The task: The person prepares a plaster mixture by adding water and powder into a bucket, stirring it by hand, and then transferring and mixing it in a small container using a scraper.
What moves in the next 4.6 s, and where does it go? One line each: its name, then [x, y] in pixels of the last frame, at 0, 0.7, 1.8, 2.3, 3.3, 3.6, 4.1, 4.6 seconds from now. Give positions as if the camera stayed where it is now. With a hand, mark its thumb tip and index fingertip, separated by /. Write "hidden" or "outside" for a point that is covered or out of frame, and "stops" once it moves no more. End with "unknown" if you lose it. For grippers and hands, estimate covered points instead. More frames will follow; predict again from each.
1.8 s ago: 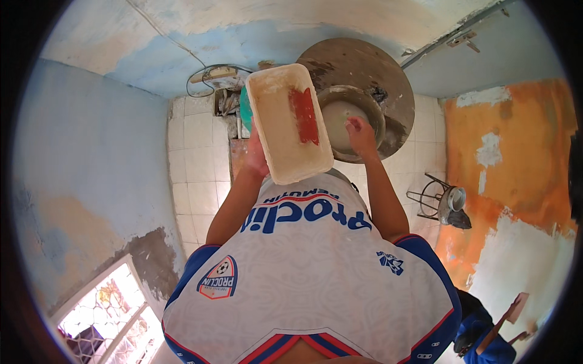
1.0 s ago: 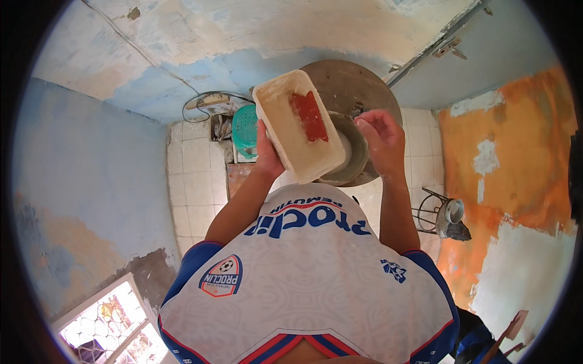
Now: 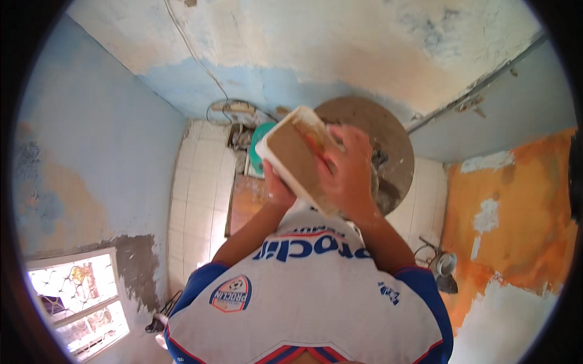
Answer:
white rectangular plastic container: [301, 157] [239, 165] [189, 186] [212, 186] [219, 175] [219, 169] [211, 175] [209, 179]
red plastic scraper: [315, 146] [233, 152] [178, 184] [199, 177] [220, 154] [201, 162] [203, 188] [218, 195]
left hand: [262, 156]/[284, 139] [199, 170]/[222, 146] [160, 193]/[176, 171] [177, 186]/[203, 172] [184, 176]/[213, 165] [193, 171]/[217, 163] [191, 168]/[215, 163] [185, 169]/[210, 162]
right hand: [321, 157]/[329, 154] [249, 160]/[257, 162] [189, 193]/[190, 180] [205, 172]/[207, 165] [231, 154]/[235, 140] [224, 169]/[219, 168] [228, 190]/[216, 192] [244, 199]/[230, 201]

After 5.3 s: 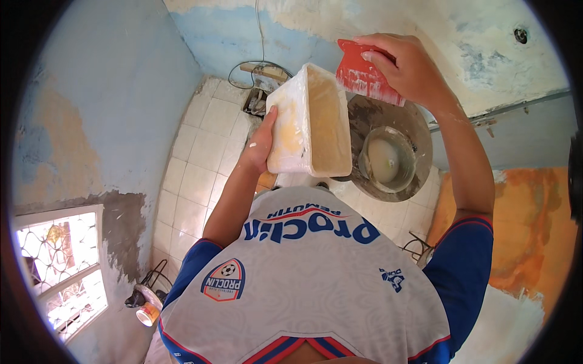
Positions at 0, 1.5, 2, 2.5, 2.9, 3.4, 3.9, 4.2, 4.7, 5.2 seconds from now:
white rectangular plastic container: [310, 123] [299, 127] [299, 125] [299, 124] [299, 123] [296, 125] [294, 126] [292, 123] [293, 125] [296, 130]
red plastic scraper: [367, 75] [353, 122] [341, 89] [338, 91] [338, 114] [334, 125] [335, 104] [331, 89] [328, 89] [340, 104]
left hand: [275, 107]/[297, 112] [262, 110]/[281, 114] [259, 108]/[281, 109] stops
right hand: [372, 53]/[361, 41] [349, 96]/[339, 88] [345, 67]/[335, 55] [343, 72]/[330, 59] [340, 88]/[328, 79] [337, 108]/[325, 93] [339, 94]/[322, 81] [340, 71]/[324, 56] [330, 87]/[322, 65] [351, 91]/[337, 77]

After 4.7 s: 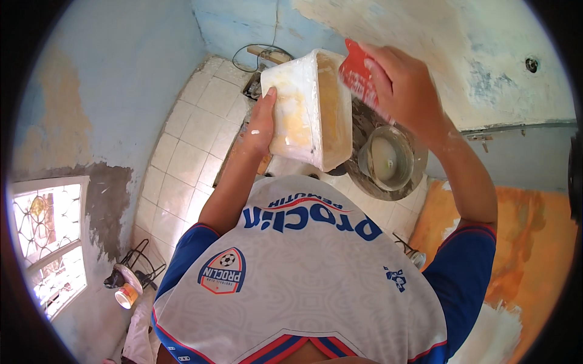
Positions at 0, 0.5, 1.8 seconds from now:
red plastic scraper: [362, 78] [370, 95] [362, 78]
right hand: [364, 77]/[360, 55] [383, 85]/[371, 69] [375, 70]/[366, 54]

